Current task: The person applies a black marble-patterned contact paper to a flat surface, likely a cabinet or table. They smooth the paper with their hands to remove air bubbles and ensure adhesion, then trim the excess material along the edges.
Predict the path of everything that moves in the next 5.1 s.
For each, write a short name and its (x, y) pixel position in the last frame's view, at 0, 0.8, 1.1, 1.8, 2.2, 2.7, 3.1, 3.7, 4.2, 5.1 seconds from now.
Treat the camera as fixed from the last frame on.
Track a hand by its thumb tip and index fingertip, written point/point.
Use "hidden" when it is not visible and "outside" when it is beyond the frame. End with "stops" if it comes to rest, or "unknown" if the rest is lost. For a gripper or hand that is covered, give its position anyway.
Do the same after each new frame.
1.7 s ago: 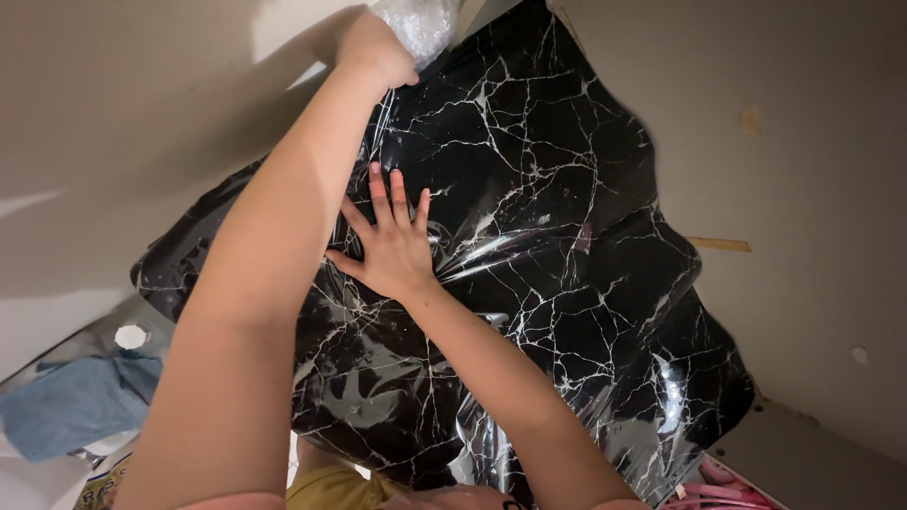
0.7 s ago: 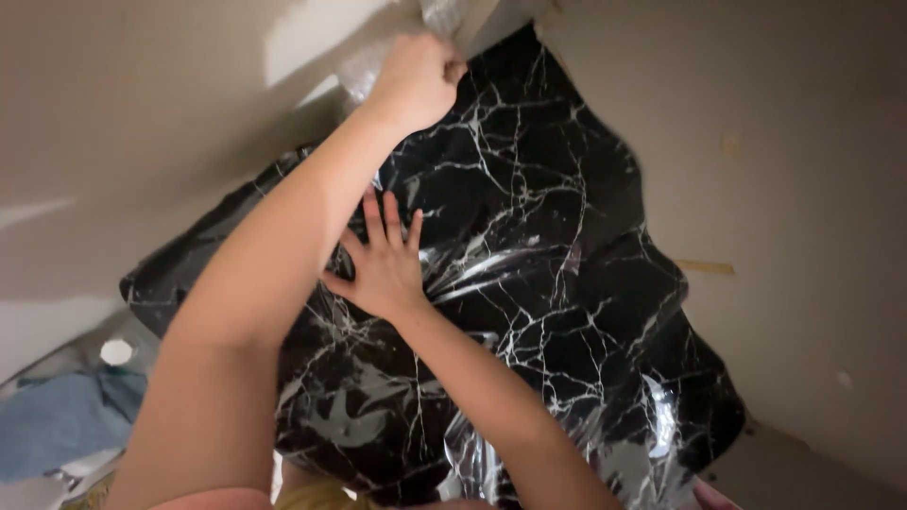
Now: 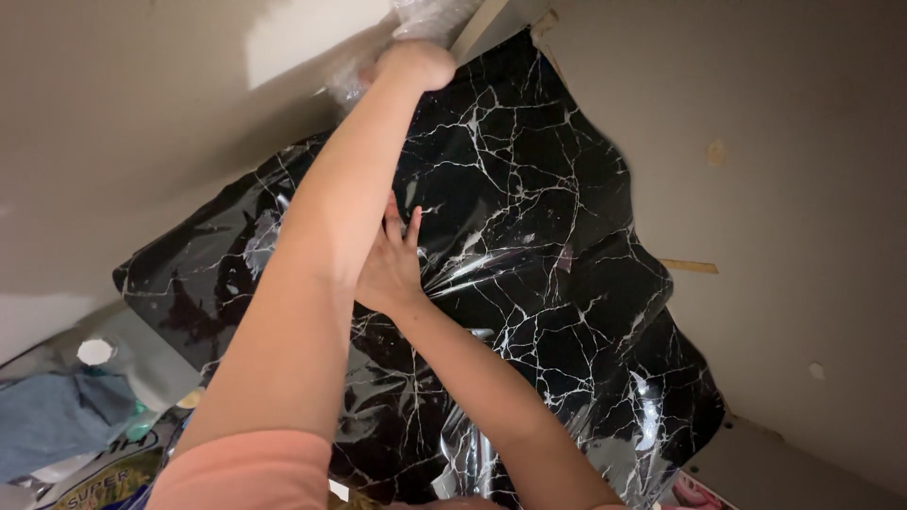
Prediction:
black marble-patterned contact paper: (453, 283) (455, 283) (458, 283) (451, 283) (456, 276) (461, 277) (467, 275) (461, 273) (439, 282) (421, 286)
bubble wrap roll: (432, 17) (430, 20) (430, 24) (426, 31) (430, 30) (435, 27) (409, 60) stops
left hand: (432, 64)/(435, 29) (432, 67)/(416, 59) (437, 74)/(411, 64) (426, 78)/(424, 79) (417, 61)/(422, 60) (434, 63)/(425, 61) (416, 86)/(408, 70) (263, 177)/(242, 172) (221, 216)/(189, 204) (159, 245)/(139, 229)
right hand: (325, 266)/(348, 201) (334, 259)/(351, 204) (334, 267)/(349, 209) (331, 263)/(349, 199) (336, 265)/(350, 200) (337, 260)/(353, 197) (328, 265)/(335, 207) (326, 265)/(330, 202) stops

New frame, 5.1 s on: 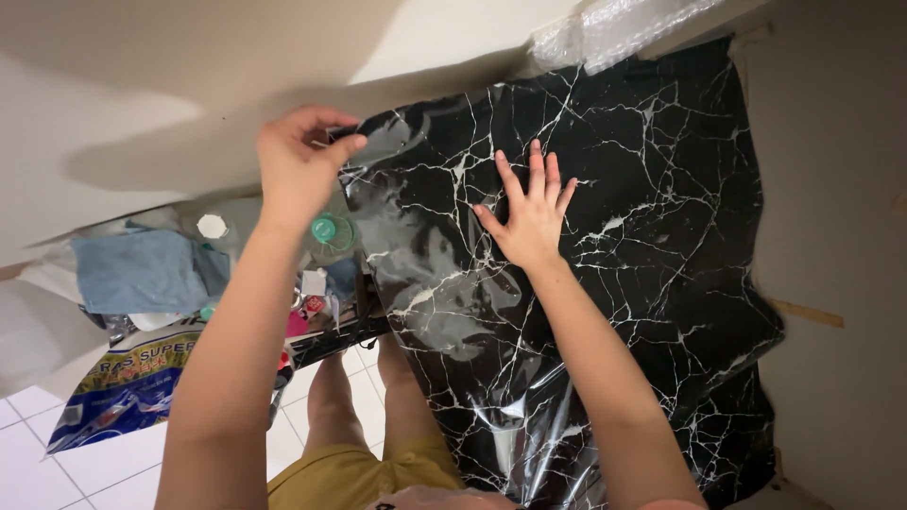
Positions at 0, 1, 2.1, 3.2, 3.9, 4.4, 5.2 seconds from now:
black marble-patterned contact paper: (570, 262) (575, 260) (572, 267) (587, 262) (570, 265) (554, 259) (545, 254)
left hand: (359, 142)/(350, 121) (389, 204)/(393, 197) (458, 228)/(500, 115) (423, 260)/(432, 183) (361, 157)/(363, 157) (333, 133)/(344, 140) (369, 147)/(340, 123)
right hand: (475, 206)/(498, 153) (509, 120)/(519, 88) (518, 136)/(520, 125) (540, 140)/(545, 130) (509, 105)/(514, 92) (498, 83)/(493, 75) (497, 90)/(501, 73)

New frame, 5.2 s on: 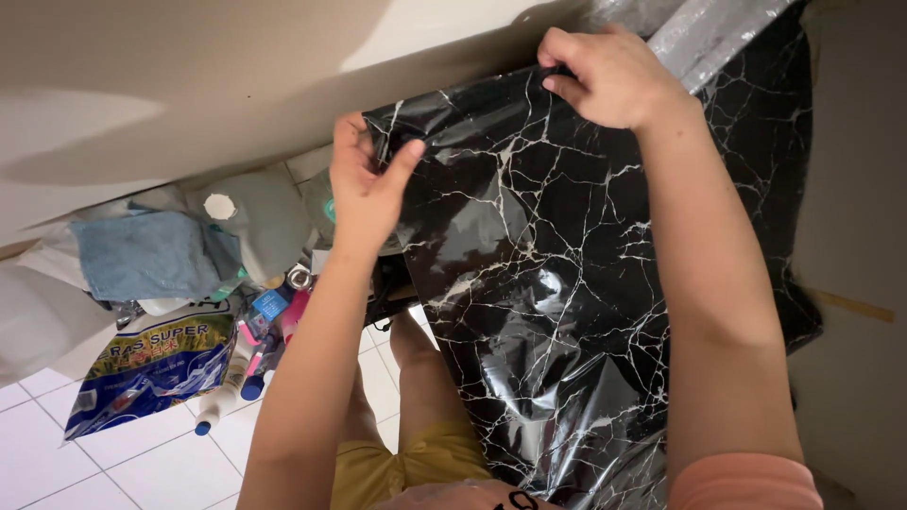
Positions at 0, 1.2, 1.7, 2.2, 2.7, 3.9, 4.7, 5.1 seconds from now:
black marble-patterned contact paper: (595, 262) (602, 259) (606, 258) (605, 259) (606, 263) (632, 269) (634, 273) (612, 286)
left hand: (414, 145)/(384, 118) (405, 147)/(374, 124) (381, 108)/(376, 131) (375, 105)/(375, 130) (379, 110)/(376, 132) (380, 119)/(375, 138) (382, 121)/(372, 126) (390, 207)/(379, 169)
right hand: (549, 83)/(555, 64) (550, 72)/(553, 59) (539, 74)/(555, 63) (537, 77)/(554, 65) (525, 79)/(554, 67) (522, 87)/(546, 72) (553, 75)/(587, 39) (519, 381)/(517, 377)

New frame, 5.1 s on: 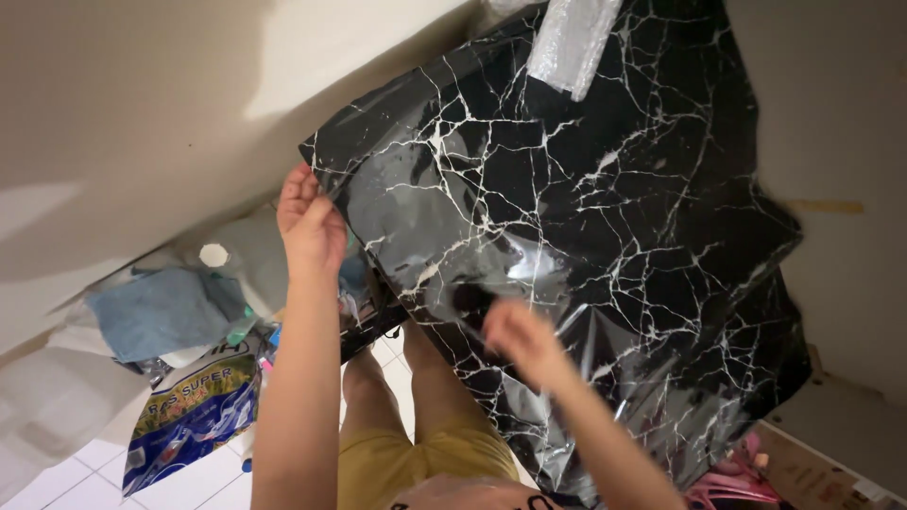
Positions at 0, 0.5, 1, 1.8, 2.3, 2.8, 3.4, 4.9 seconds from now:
black marble-patterned contact paper: (560, 220) (587, 259) (601, 279) (594, 276) (609, 304) (649, 328) (641, 321) (575, 235)
left hand: (329, 198)/(308, 166) (371, 196)/(365, 183) (410, 218)/(411, 212) (501, 257)/(516, 253) (534, 237)/(550, 233) (551, 249)/(565, 244) (556, 294)/(567, 290) (590, 352)/(600, 342)
right hand: (491, 331)/(489, 328) (529, 425)/(500, 410) (570, 439)/(568, 419) (592, 438)/(583, 420) outside outside outside (731, 428)/(708, 411)

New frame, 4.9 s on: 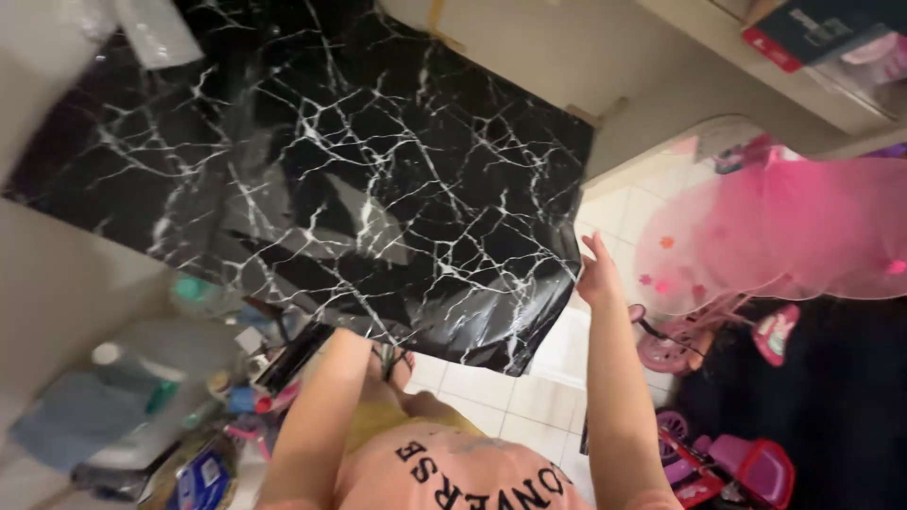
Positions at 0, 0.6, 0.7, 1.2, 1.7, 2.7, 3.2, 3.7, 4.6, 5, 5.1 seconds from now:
black marble-patterned contact paper: (333, 170) (360, 155) (377, 148) (401, 169) (368, 159) (361, 145) (349, 125) (345, 122) (341, 111) (351, 131) (353, 137)
left hand: (382, 251)/(392, 238) (455, 309)/(448, 296) (473, 309)/(459, 296) (485, 303)/(468, 297) (499, 309)/(477, 298) (284, 258)/(269, 251) (248, 246)/(231, 243) (266, 222)/(273, 206) (339, 224)/(325, 217) (407, 266)/(402, 259) (422, 274)/(415, 265)
right hand: (599, 241)/(584, 241) (596, 120)/(611, 99) (602, 123)/(619, 96) (611, 151)/(632, 105) (433, 158)/(410, 108) outside outside outside outside outside outside

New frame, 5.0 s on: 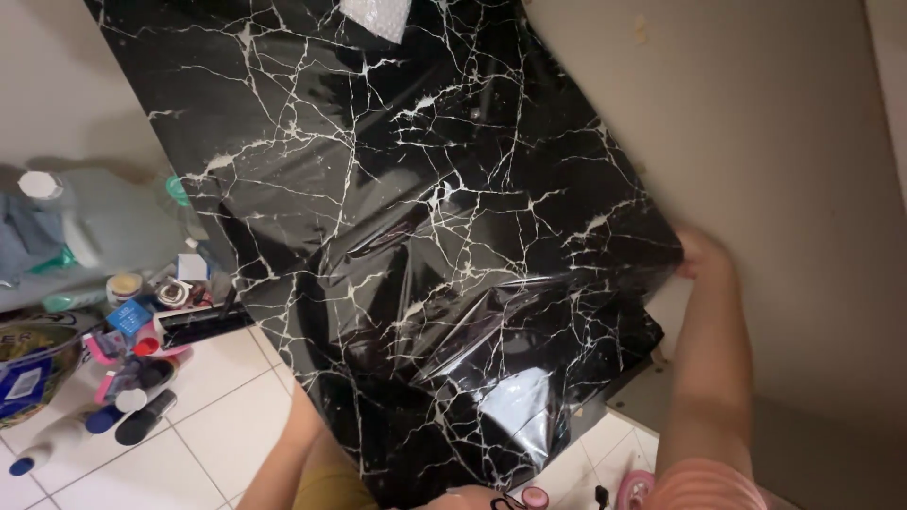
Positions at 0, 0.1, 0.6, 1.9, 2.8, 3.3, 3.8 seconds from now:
black marble-patterned contact paper: (397, 220) (395, 223) (409, 236) (408, 253) (396, 224) (404, 199) (399, 175)
left hand: (336, 373)/(339, 361) (343, 388)/(345, 372) (337, 405)/(328, 394) (242, 474)/(250, 473) (414, 187)/(412, 155) (606, 254)/(649, 230) (638, 256)/(643, 254)
right hand: (659, 233)/(667, 234) (661, 244)/(672, 246) (690, 296)/(709, 301) (668, 299)/(694, 285) (651, 382)/(657, 383) (698, 395)/(704, 398) (666, 206)/(665, 210)

